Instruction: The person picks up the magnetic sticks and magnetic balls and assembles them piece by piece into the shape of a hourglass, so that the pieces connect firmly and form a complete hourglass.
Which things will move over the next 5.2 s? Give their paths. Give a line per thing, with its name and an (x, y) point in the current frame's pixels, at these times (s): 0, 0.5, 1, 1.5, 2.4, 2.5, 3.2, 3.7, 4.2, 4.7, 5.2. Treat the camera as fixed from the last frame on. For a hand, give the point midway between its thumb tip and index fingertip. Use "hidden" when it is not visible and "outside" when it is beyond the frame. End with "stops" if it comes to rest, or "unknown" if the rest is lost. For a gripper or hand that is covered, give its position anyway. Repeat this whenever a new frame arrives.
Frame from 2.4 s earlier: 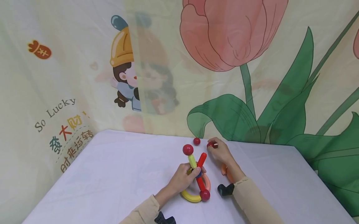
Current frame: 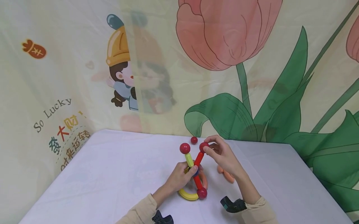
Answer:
pink curved magnetic stick: (220, 169) (220, 169) (220, 169) (220, 169) (221, 164) (220, 163) (217, 149) (214, 138) (205, 132) (193, 132) (191, 135)
right hand: (204, 147) (201, 145) (206, 147) (215, 157) (218, 163) (217, 164) (213, 148) (210, 139) (202, 134) (190, 133) (188, 138)

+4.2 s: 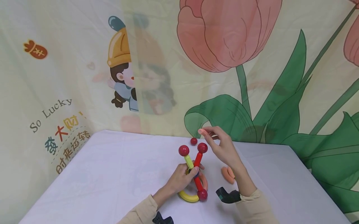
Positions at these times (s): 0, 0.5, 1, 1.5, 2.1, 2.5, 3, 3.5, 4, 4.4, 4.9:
pink curved magnetic stick: (205, 133) (194, 132) (192, 136) (190, 143) (189, 145) stops
lime green magnetic stick: (237, 176) (237, 176) (237, 176) (237, 176) (237, 176) (237, 176) (237, 176) (237, 176) (236, 175) (236, 175) (230, 165)
right hand: (202, 134) (190, 134) (188, 138) (187, 145) (187, 147) (185, 146) (202, 144) (224, 155) (233, 171) (233, 172) (227, 162)

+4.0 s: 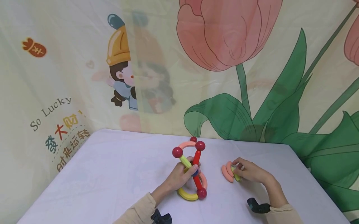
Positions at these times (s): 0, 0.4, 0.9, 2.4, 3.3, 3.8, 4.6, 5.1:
lime green magnetic stick: (236, 174) (236, 174) (229, 164) (197, 162) stops
right hand: (232, 170) (233, 171) (226, 161) (197, 163) (209, 149) (202, 146) (192, 145) (192, 146)

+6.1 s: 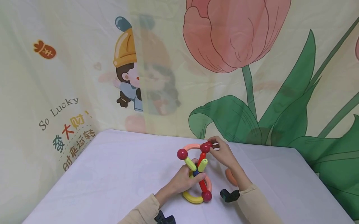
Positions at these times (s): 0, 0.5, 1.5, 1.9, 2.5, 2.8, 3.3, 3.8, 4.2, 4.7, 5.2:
red magnetic ball: (209, 144) (215, 147) (213, 152) (210, 157) (213, 159) stops
pink curved magnetic stick: (229, 178) (229, 178) (229, 178) (229, 178) (229, 178) (229, 178) (229, 178) (229, 178) (231, 179) (225, 176) (222, 165)
right hand: (206, 145) (213, 146) (211, 153) (207, 158) (210, 162) (210, 160) (216, 157) (225, 169) (227, 177) (222, 176) (220, 167)

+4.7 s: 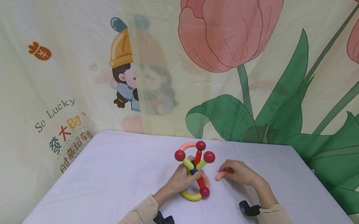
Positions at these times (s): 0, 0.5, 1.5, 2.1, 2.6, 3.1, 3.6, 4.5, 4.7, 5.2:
red magnetic ball: (209, 157) (209, 157) (209, 157) (209, 157) (209, 157) (213, 160) stops
pink curved magnetic stick: (222, 174) (219, 164) (212, 151) (213, 151) (211, 149) stops
right hand: (220, 175) (218, 165) (212, 153) (213, 150) (213, 149) (211, 148) (215, 149) (231, 170) (231, 169) (230, 167)

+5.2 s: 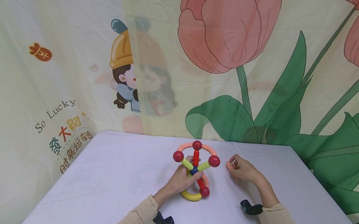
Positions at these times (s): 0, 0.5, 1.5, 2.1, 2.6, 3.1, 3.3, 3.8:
pink curved magnetic stick: (230, 167) (226, 153) (218, 158) (207, 166) (200, 165) (193, 165) (193, 165) hidden
right hand: (229, 167) (224, 154) (218, 161) (208, 169) (202, 169) (197, 171) (197, 171) unknown

